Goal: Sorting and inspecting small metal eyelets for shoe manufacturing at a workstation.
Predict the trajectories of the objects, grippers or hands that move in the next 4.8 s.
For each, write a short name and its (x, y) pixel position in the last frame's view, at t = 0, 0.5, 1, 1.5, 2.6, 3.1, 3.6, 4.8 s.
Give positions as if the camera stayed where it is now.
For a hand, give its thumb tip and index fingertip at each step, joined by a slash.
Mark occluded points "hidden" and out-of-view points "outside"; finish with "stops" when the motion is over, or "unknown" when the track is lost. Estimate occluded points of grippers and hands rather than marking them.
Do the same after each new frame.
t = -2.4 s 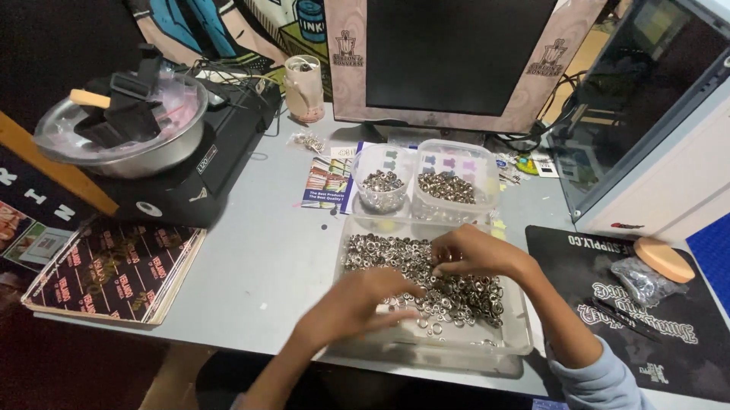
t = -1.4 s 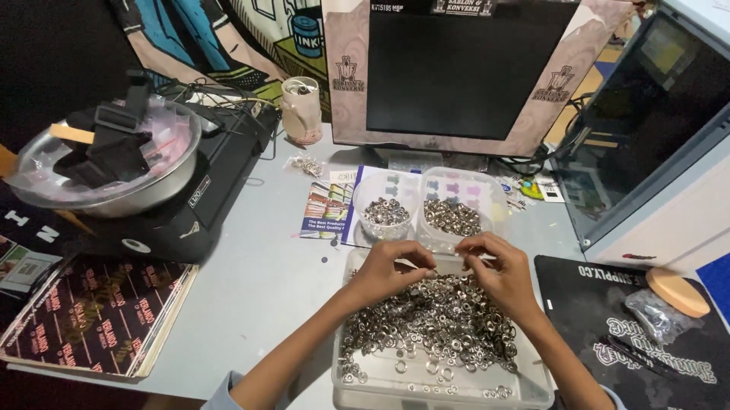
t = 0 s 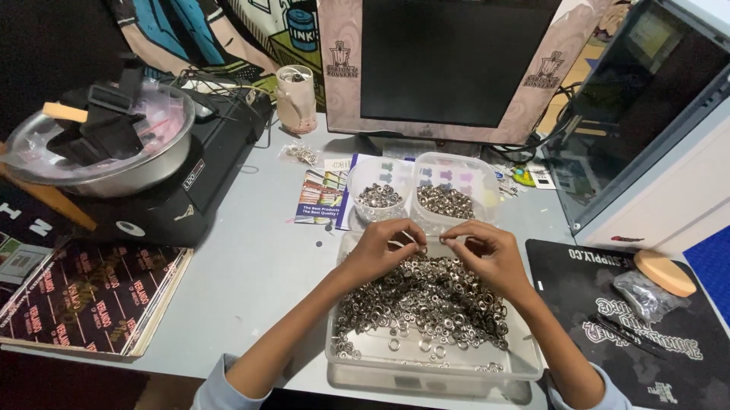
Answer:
small metal eyelet: hidden hidden hidden hidden (428, 271) (451, 248) hidden hidden
left hand: (419, 248)/(424, 244) (424, 262)/(426, 250) (424, 261)/(424, 251) (412, 296)/(420, 281) (428, 277)/(427, 264) (423, 285)/(425, 278) (414, 310)/(419, 306) (417, 291)/(420, 274)
right hand: (447, 243)/(442, 237) (447, 242)/(457, 199) (435, 271)/(424, 260) (457, 233)/(458, 203) (431, 275)/(424, 272) (449, 251)/(440, 246) (455, 238)/(452, 212) (447, 250)/(439, 239)

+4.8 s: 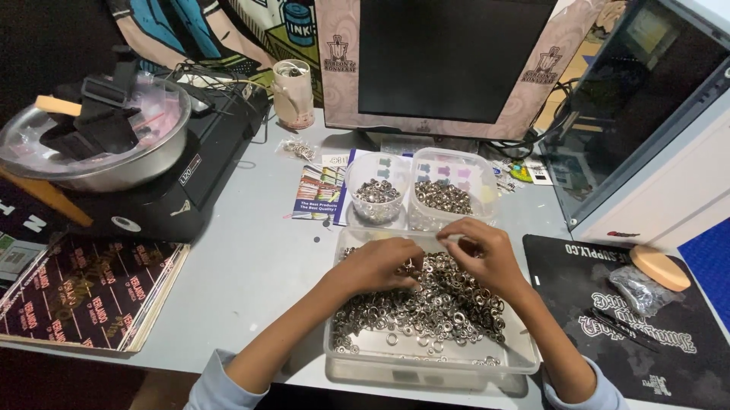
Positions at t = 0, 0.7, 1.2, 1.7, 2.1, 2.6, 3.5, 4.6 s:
small metal eyelet: hidden hidden (421, 257) (428, 259) (408, 231) hidden hidden hidden
left hand: (415, 286)/(418, 269) (406, 287)/(410, 279) (415, 265)/(423, 256) (421, 263)/(429, 252) (408, 233)/(412, 227) (393, 216)/(396, 187) (425, 271)/(434, 251) (377, 202)/(377, 181)
right hand: (445, 245)/(437, 234) (442, 263)/(442, 261) (428, 285)/(420, 278) (436, 264)/(427, 254) (445, 268)/(429, 258) (441, 287)/(424, 278) (434, 263)/(429, 260) (443, 288)/(436, 282)

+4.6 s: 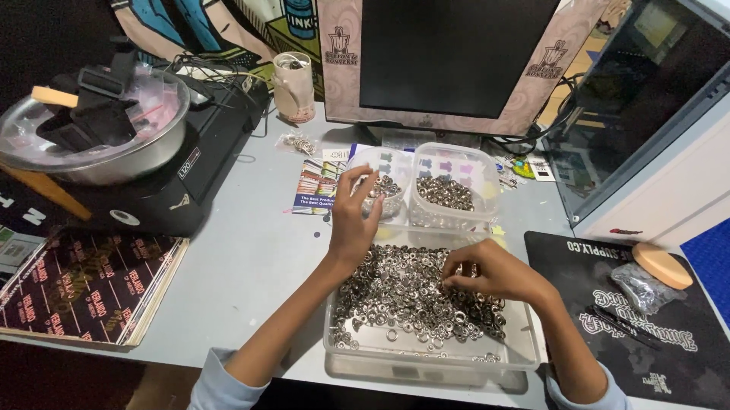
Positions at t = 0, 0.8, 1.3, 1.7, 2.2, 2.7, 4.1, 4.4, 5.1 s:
small metal eyelet: hidden hidden hidden (453, 315) (430, 272) (415, 224) hidden hidden hidden
left hand: (378, 197)/(379, 176) (403, 273)/(410, 270) (404, 287)/(411, 281) (409, 323)/(417, 316) (427, 279)/(431, 264) (415, 230)/(415, 213) (400, 296)/(412, 284) (403, 299)/(411, 292) (418, 265)/(423, 261)
right hand: (445, 285)/(437, 278) (474, 222)/(472, 195) (453, 284)/(444, 276) (453, 325)/(453, 313) (435, 273)/(432, 267) (437, 282)/(430, 276) (446, 247)/(442, 242) (443, 294)/(439, 286) (435, 273)/(427, 267)

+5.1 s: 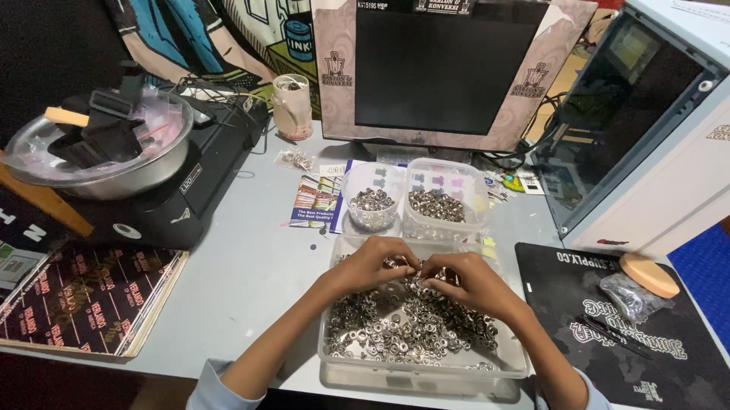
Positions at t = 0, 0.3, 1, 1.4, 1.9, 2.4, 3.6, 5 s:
small metal eyelet: (417, 273) (421, 275) (424, 277) (404, 238) hidden hidden hidden hidden
left hand: (410, 274)/(416, 270) (417, 276)/(422, 265) (418, 281)/(426, 266) (401, 244)/(403, 234) (383, 218)/(391, 201) (416, 272)/(416, 265) (374, 221)/(384, 209) (390, 298)/(396, 293)
right hand: (426, 281)/(419, 276) (424, 275)/(418, 269) (425, 278)/(422, 272) (430, 274)/(426, 271) (430, 275)/(424, 273) (427, 274)/(420, 269) (463, 286)/(456, 284) (439, 261)/(430, 252)

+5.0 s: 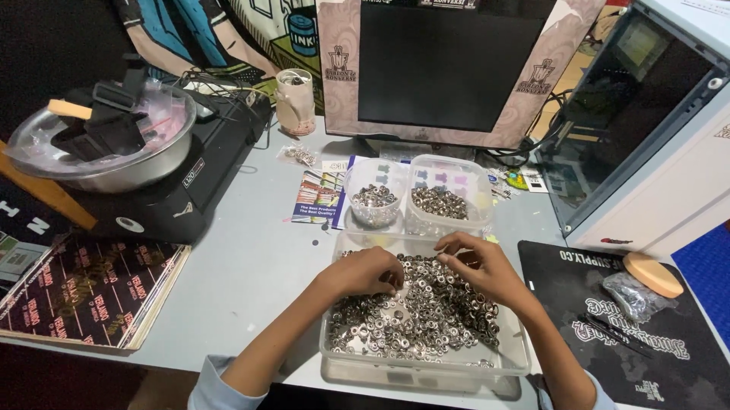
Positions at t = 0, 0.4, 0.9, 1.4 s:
small metal eyelet: (438, 253) (457, 212) hidden hidden
left hand: (392, 294)/(398, 290) (393, 294)/(396, 290) (396, 277)/(395, 274) (400, 284)/(404, 283)
right hand: (442, 258)/(433, 248) (461, 236)/(461, 210) (443, 267)/(437, 262) (436, 310)/(430, 302)

